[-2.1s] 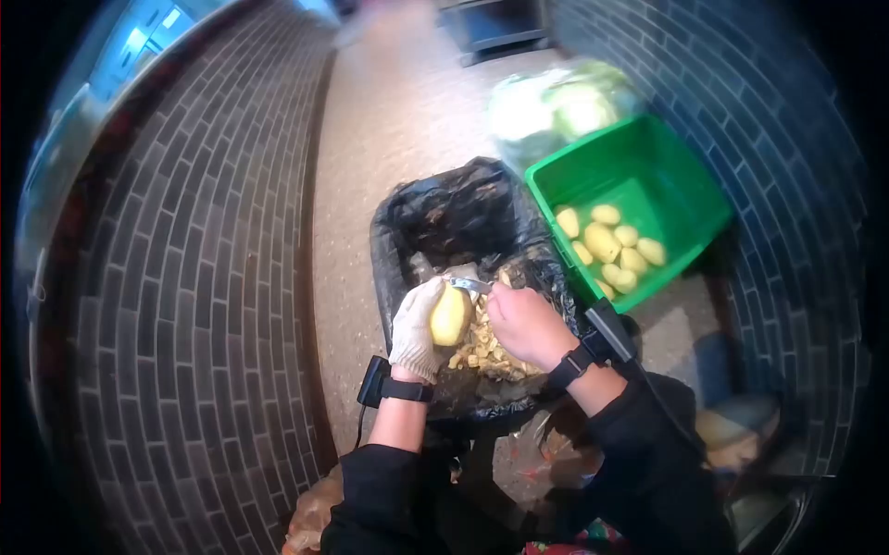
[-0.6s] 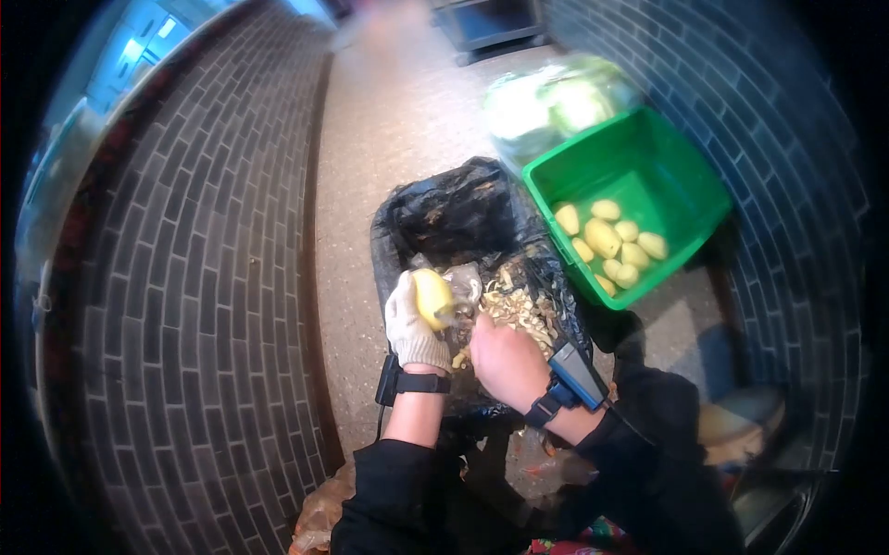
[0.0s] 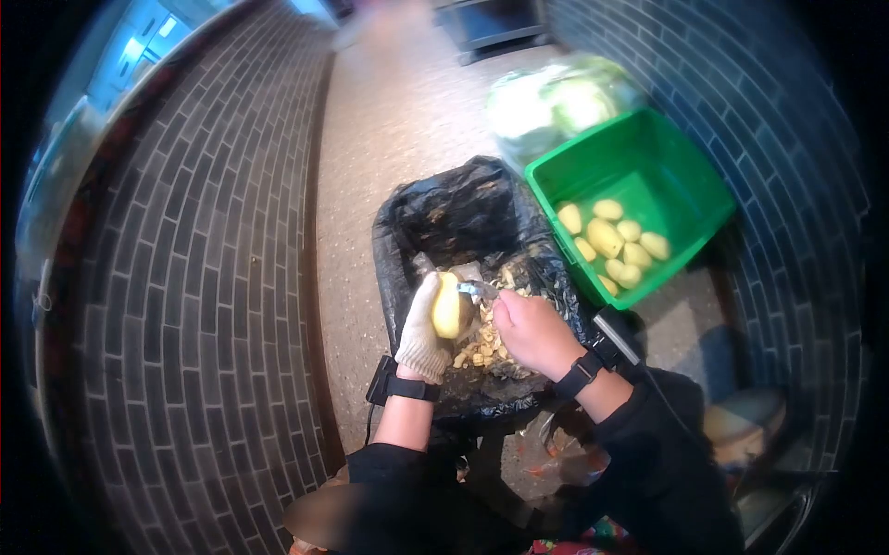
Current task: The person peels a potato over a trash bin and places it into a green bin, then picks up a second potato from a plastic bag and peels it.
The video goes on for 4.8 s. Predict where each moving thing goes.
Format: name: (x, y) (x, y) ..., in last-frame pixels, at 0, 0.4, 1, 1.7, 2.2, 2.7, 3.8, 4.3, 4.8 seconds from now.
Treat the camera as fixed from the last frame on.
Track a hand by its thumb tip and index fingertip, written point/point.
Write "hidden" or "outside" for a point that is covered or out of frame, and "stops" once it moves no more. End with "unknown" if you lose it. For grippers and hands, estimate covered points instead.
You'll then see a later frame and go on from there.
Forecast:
large yellow potato: (447, 305) (454, 315) (421, 296) (409, 289) (428, 306) (417, 297) (433, 313) (427, 299) (446, 311)
metal vegetable peeler: (483, 291) (482, 291) (459, 337) (457, 324) (457, 320) (465, 321) (458, 311) (483, 286) (483, 285)
left hand: (431, 275)/(454, 277) (445, 286)/(451, 282) (386, 277)/(418, 276) (372, 273)/(404, 272) (395, 286)/(426, 283) (384, 276)/(423, 275) (414, 287)/(431, 284) (386, 281)/(425, 275) (424, 286)/(450, 277)
right hand: (495, 304)/(504, 313) (489, 309)/(498, 319) (467, 352)/(477, 358) (468, 337)/(479, 340) (466, 335)/(478, 335) (476, 339)/(481, 347) (467, 324)/(479, 325) (495, 295)/(504, 304) (495, 295)/(501, 304)

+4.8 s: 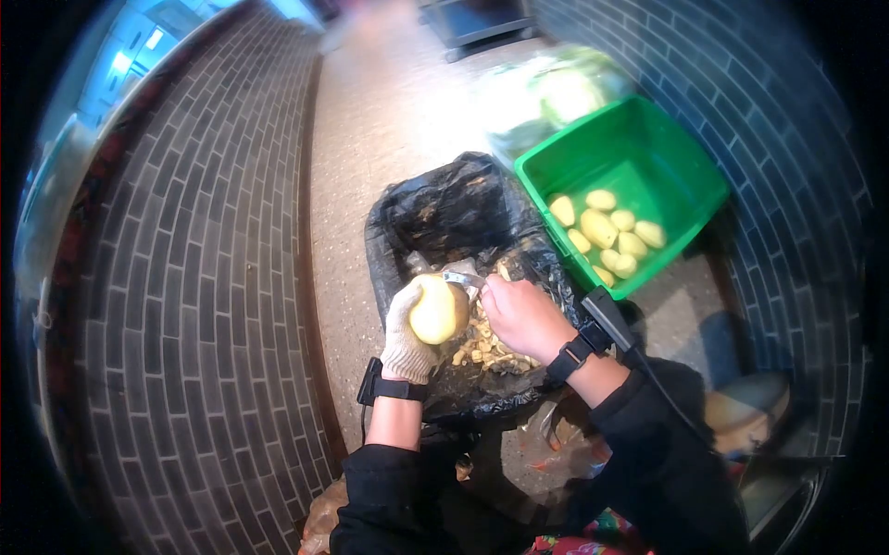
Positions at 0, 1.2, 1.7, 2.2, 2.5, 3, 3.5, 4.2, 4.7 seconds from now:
large yellow potato: (438, 309) (400, 290) (453, 302) (413, 284) (443, 297) (437, 295) (417, 282) (447, 306) (433, 297)
metal vegetable peeler: (474, 282) (465, 303) (480, 271) (473, 275) (474, 275) (465, 294) (457, 328) (478, 276) (464, 300)
left hand: (414, 285)/(440, 275) (358, 280)/(396, 270) (437, 285)/(444, 272) (396, 273)/(404, 258) (429, 286)/(428, 268) (422, 278)/(425, 271) (388, 275)/(410, 268) (426, 279)/(444, 270) (420, 278)/(426, 273)
right hand: (485, 291)/(493, 300) (477, 315)/(485, 320) (491, 281)/(494, 284) (488, 284)/(498, 292) (482, 287)/(494, 297) (473, 309)/(485, 313) (466, 341)/(478, 347) (489, 285)/(493, 288) (473, 315)/(484, 319)

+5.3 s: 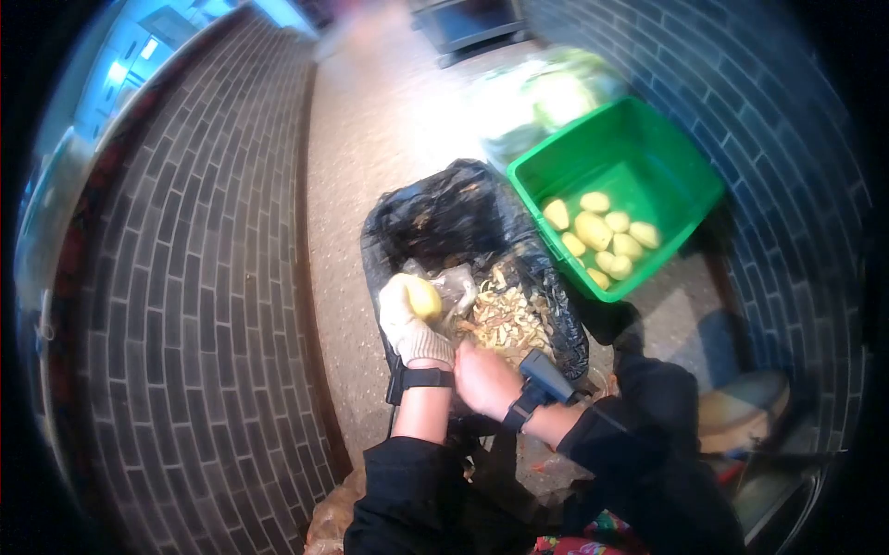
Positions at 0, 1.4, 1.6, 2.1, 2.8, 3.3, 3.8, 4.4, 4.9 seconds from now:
large yellow potato: (421, 297) (433, 306) (442, 310) (428, 304) (411, 299) (449, 311) (449, 314) (411, 297) (444, 305)
metal vegetable peeler: (453, 340) (460, 298) (466, 283) (455, 308) (461, 304) (476, 281) (465, 297) (444, 338) (469, 280)
left hand: (400, 282)/(409, 279) (407, 285)/(431, 281) (422, 284)/(441, 275) (410, 281)/(424, 282) (375, 280)/(409, 275) (431, 285)/(449, 278) (427, 295)/(438, 286) (380, 286)/(399, 279) (423, 286)/(438, 273)
right hand: (458, 349)/(470, 351) (471, 304)/(479, 312) (478, 292)/(484, 301) (463, 322)/(477, 326) (472, 317)/(482, 325) (486, 290)/(497, 297) (472, 309)/(484, 314) (449, 346)/(463, 351) (483, 290)/(494, 295)

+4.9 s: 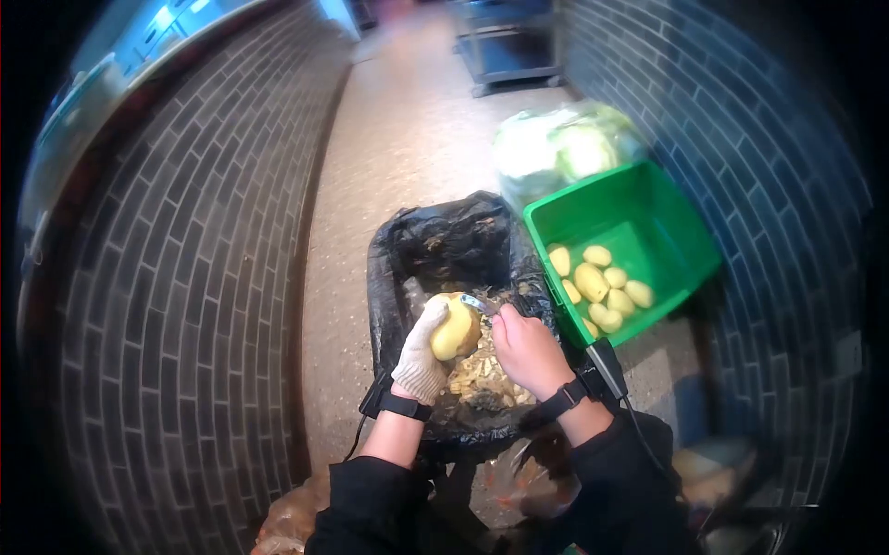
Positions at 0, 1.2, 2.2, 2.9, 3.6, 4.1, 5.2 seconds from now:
large yellow potato: (456, 327) (438, 315) (425, 317) (421, 311) (420, 314) (405, 311) (407, 318)
metal vegetable peeler: (483, 308) (480, 313) (449, 355) (467, 328) (461, 324) (451, 340) (457, 331)
left hand: (440, 306)/(454, 296) (406, 300)/(437, 286) (398, 300)/(426, 296) (415, 302)/(394, 287) (419, 307)/(389, 290) (385, 298)/(396, 289) (378, 298)/(406, 298)
right hand: (495, 320)/(503, 326) (486, 328)/(493, 337) (458, 367)/(469, 373) (475, 343)/(479, 351) (464, 342)/(470, 351) (456, 355)/(464, 363) (469, 338)/(476, 346)

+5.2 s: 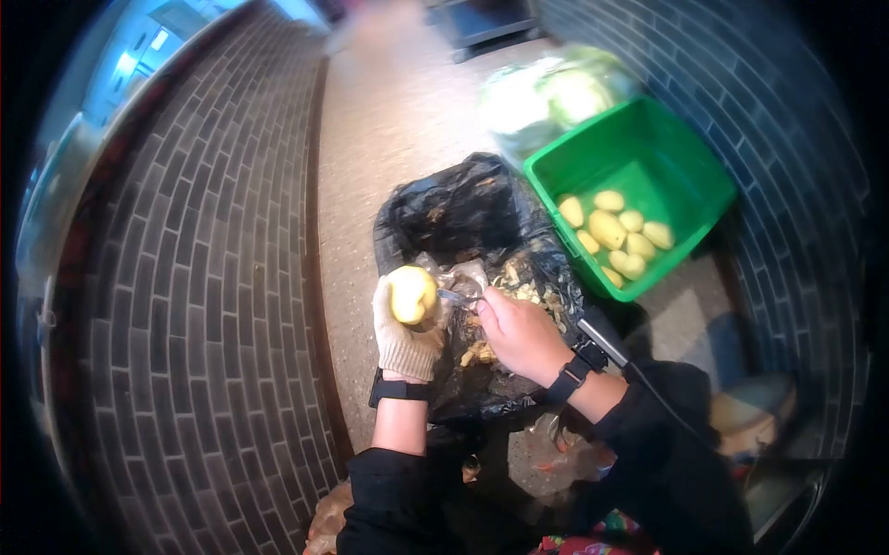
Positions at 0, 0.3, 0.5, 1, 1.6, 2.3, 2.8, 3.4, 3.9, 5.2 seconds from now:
large yellow potato: (413, 296) (428, 291) (433, 296) (485, 338) (456, 320) (486, 327) (498, 338) (492, 330) (491, 330) hidden
metal vegetable peeler: (465, 301) (479, 295) (473, 299) (492, 308) (517, 301) (525, 292) (583, 259) (508, 303) (581, 269) (511, 305)
left hand: (379, 281)/(410, 275) (395, 281)/(422, 272) (398, 285)/(432, 276) (479, 353)/(497, 318) (482, 344)/(455, 294) (508, 352)/(488, 299) (516, 366)/(504, 312) (505, 352)/(491, 296) (507, 356)/(490, 299) unknown
right hand: (478, 306)/(488, 314) (486, 306)/(495, 309) (484, 308)/(495, 307) (502, 302)/(511, 313) (511, 289)/(521, 311) (520, 281)/(531, 303) (529, 271)/(542, 289) (508, 288)/(518, 307) (524, 270)/(535, 292) (511, 288)/(522, 307)

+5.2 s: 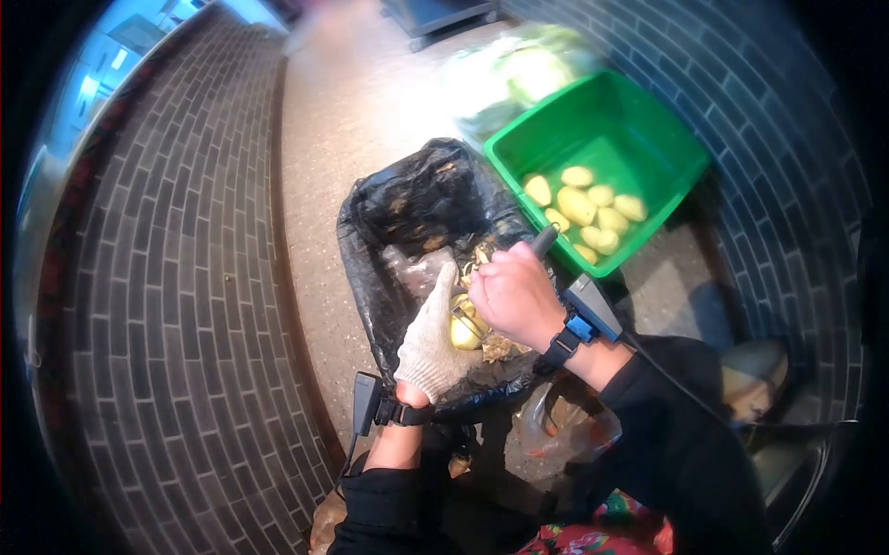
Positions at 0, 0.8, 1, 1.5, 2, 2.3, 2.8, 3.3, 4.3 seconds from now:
large yellow potato: hidden (464, 320) (466, 323) (477, 333) (463, 323) (471, 331) (454, 310) (438, 304) (463, 335)
metal vegetable peeler: (475, 293) (471, 291) (473, 294) (565, 235) (472, 297) (558, 238) (469, 294) (491, 276) (487, 281)
right hand: (473, 275)/(488, 294) (471, 274)/(486, 294) (471, 276)/(487, 294) (506, 247)/(519, 266) (469, 273)/(484, 294) (499, 247)/(513, 267) (469, 274)/(481, 295) (490, 243)/(502, 273) (483, 263)/(501, 286)

